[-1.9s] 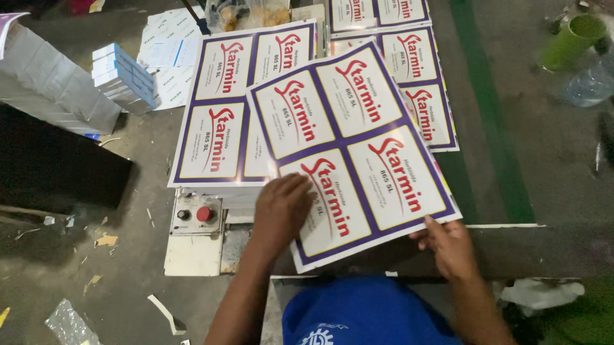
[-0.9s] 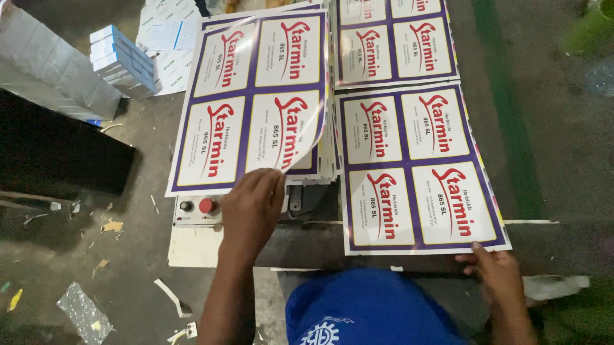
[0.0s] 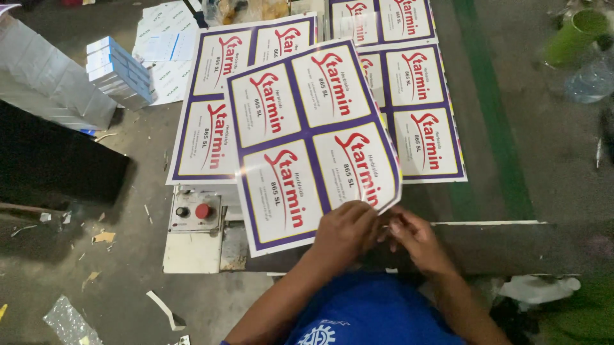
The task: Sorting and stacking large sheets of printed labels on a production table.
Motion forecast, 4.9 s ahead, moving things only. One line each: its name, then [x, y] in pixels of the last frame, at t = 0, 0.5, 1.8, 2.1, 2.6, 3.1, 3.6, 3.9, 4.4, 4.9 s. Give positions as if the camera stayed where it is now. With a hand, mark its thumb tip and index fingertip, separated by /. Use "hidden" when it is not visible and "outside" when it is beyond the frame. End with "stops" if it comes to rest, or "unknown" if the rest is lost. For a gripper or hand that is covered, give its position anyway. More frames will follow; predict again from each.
Starmin label sheet: [309, 139] [364, 149] [402, 144] [391, 46] stops
Starmin label sheet: [219, 96] [219, 96] [254, 88] [243, 99] [307, 155] [383, 158] [419, 171] [407, 163] [398, 118] [398, 118]
Starmin label sheet: hidden hidden [247, 87] [247, 87] [247, 87] [247, 87] [259, 94] [253, 93] [259, 113] [309, 146]
left hand: [378, 226]/[373, 216] [311, 191]/[308, 178] [227, 143]/[222, 142] [267, 171]/[267, 169] [378, 243]/[382, 220] [293, 192]/[283, 166] [267, 170]/[266, 165] [270, 176]/[267, 172] [274, 186]/[273, 179] [383, 229]/[377, 218]
right hand: [395, 227]/[387, 210] [434, 218]/[429, 215] [449, 217]/[447, 215] [459, 222]/[458, 214] [386, 219]/[379, 215] [462, 228]/[459, 225] [485, 252]/[480, 247] [470, 247]/[465, 243] [457, 217]/[455, 208] [385, 223]/[379, 235]

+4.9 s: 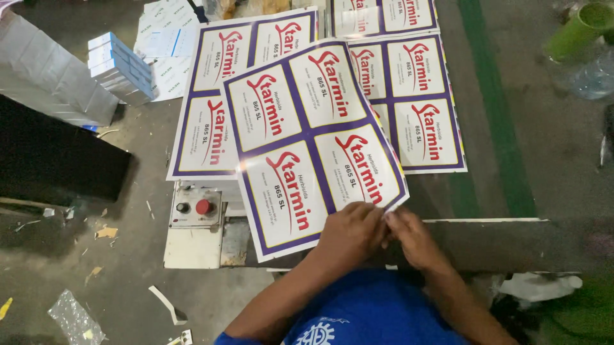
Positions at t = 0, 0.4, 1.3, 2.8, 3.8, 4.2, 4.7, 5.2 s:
Starmin label sheet: [311, 142] [367, 147] [416, 173] [384, 29] stops
Starmin label sheet: [219, 94] [219, 94] [258, 90] [350, 150] [409, 170] [405, 133] outside outside
Starmin label sheet: hidden hidden [301, 149] [301, 149] [247, 91] [262, 111] [326, 139] [379, 152]
left hand: [385, 227]/[379, 216] [306, 185]/[302, 174] [268, 162]/[264, 160] [331, 197]/[328, 184] [275, 157]/[273, 155] [285, 185]/[283, 176] [377, 237]/[378, 226] [366, 232]/[363, 214]
right hand: [387, 220]/[381, 233] [440, 217]/[437, 212] [475, 248]/[473, 243] [421, 217]/[416, 212] [468, 243]/[465, 240] [456, 197]/[451, 194] [390, 231]/[380, 219] [430, 230]/[422, 226]

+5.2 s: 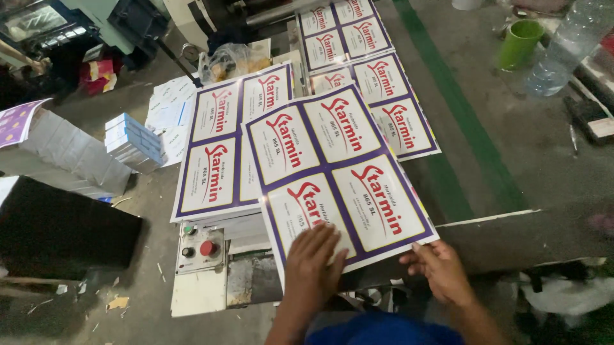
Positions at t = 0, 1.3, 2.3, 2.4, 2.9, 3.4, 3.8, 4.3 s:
Starmin label sheet: [332, 172] [380, 162] [307, 72] stops
Starmin label sheet: [230, 134] [238, 139] [245, 139] [267, 148] [365, 167] [384, 179] [371, 155] [363, 125]
Starmin label sheet: hidden hidden hidden [204, 172] [247, 155] [239, 147] [238, 150] [271, 164]
left hand: [345, 250]/[339, 234] [255, 192]/[247, 198] [296, 206]/[296, 199] [338, 226]/[325, 209] [309, 238]/[297, 215] [253, 211]/[250, 204] [254, 214]/[250, 206] [331, 230]/[327, 218]
right hand: [416, 245]/[409, 242] [453, 213]/[451, 213] [370, 224]/[365, 210] [355, 234]/[346, 213] [437, 234]/[432, 233] [455, 242]/[451, 241] [431, 202]/[427, 202] [372, 237]/[364, 223]

